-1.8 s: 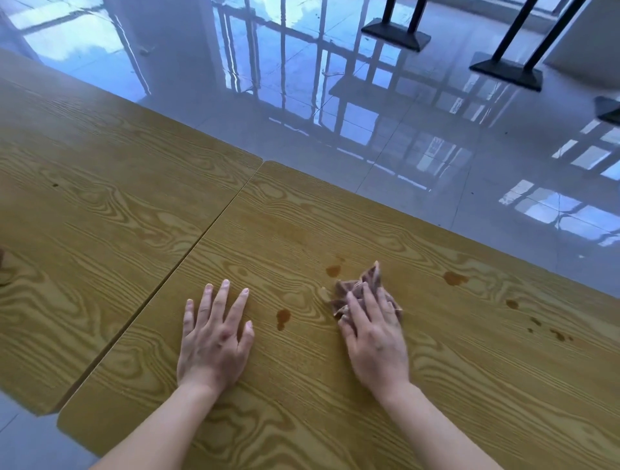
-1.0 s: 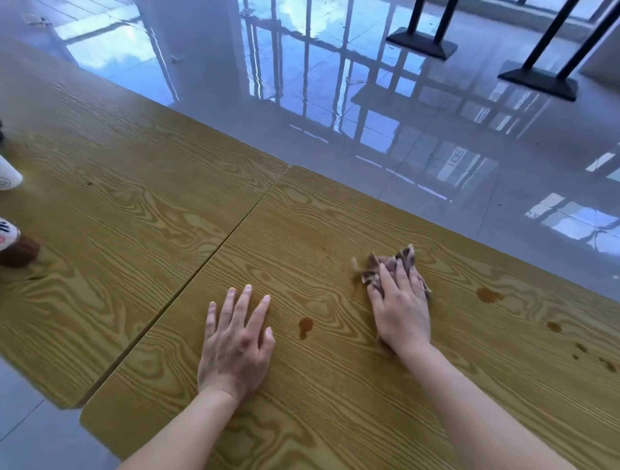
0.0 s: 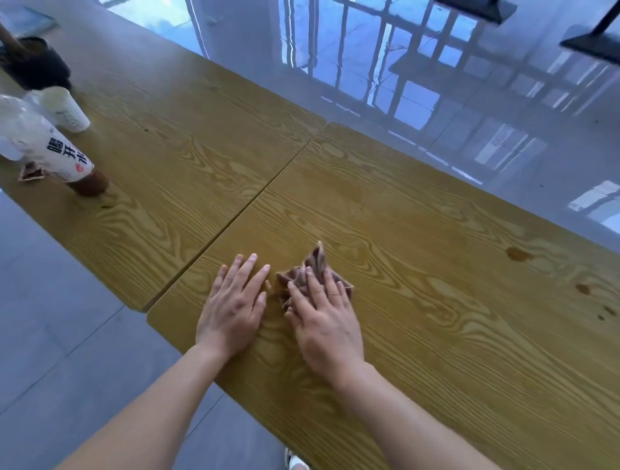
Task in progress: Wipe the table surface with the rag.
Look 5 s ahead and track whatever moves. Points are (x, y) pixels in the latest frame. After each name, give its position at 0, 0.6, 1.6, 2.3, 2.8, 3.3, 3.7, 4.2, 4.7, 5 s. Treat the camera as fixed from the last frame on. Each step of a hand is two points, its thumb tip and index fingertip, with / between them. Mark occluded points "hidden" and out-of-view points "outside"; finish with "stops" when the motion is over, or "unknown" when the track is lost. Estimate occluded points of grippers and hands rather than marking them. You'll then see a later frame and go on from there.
brown cloth rag: (313, 279) (292, 304) outside outside outside outside outside (590, 342) (607, 336) outside
left hand: (262, 292)/(264, 266) (247, 289)/(251, 269) (471, 318)/(461, 273) (471, 318)/(464, 277) (488, 305)/(473, 264) stops
right hand: (290, 309)/(293, 280) (282, 339)/(273, 309) (602, 387)/(617, 367) outside (611, 367)/outside (591, 393)/(596, 365) (594, 352)/(602, 329) (561, 358)/(563, 330) (580, 353)/(581, 325) (602, 298)/(611, 281)

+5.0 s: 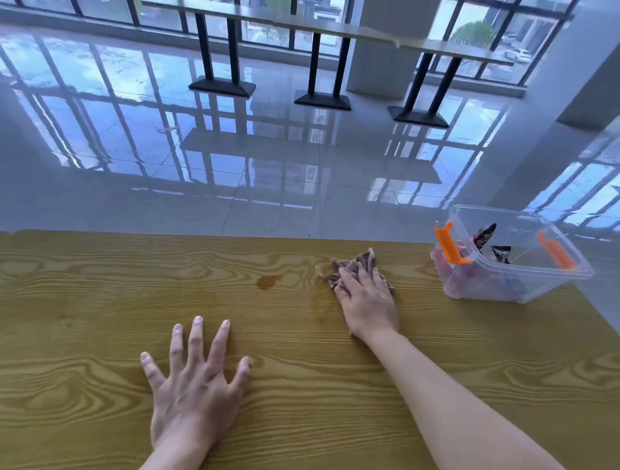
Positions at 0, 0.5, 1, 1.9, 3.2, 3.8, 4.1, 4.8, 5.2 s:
brown cloth rag: (357, 273) (365, 271) (338, 262) (326, 301) (281, 251) (291, 253) (221, 266) (23, 298) (99, 254)
left hand: (245, 357)/(223, 317) (247, 355)/(225, 316) (246, 355)/(223, 315) (222, 358)/(216, 327) (173, 362)/(170, 329) (175, 362)/(171, 328) (151, 361)/(156, 324) outside outside
right hand: (338, 285)/(341, 266) (346, 281)/(350, 264) (316, 269)/(321, 252) (315, 323)/(314, 298) (270, 271)/(268, 256) (272, 270)/(280, 255) (210, 295)/(212, 275) (10, 336)/(12, 310) (80, 277)/(91, 255)

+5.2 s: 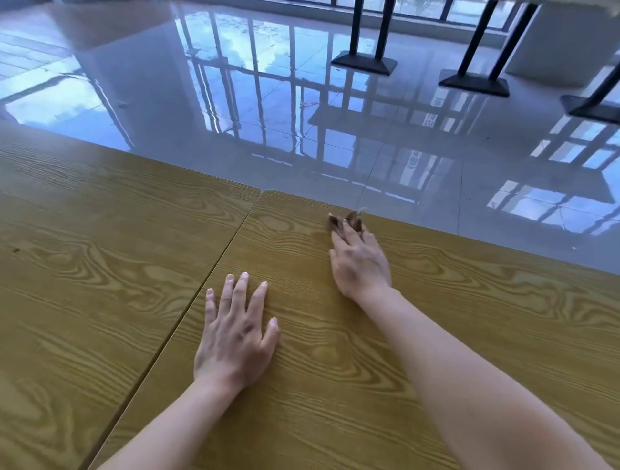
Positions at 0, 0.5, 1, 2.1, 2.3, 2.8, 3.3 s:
brown cloth rag: (347, 228) (447, 263) (462, 325) (330, 311) (309, 289) (288, 243) (289, 240)
left hand: (274, 317)/(263, 280) (283, 324)/(273, 295) (335, 366)/(323, 321) (313, 324)/(324, 290) (292, 300)/(301, 268) (267, 247)/(282, 224) (272, 237)/(283, 212)
right hand: (333, 246)/(335, 226) (427, 284)/(427, 265) (465, 361)/(447, 332) (359, 322)/(343, 300) (336, 295)/(320, 279) (312, 247)/(298, 235) (309, 247)/(301, 220)

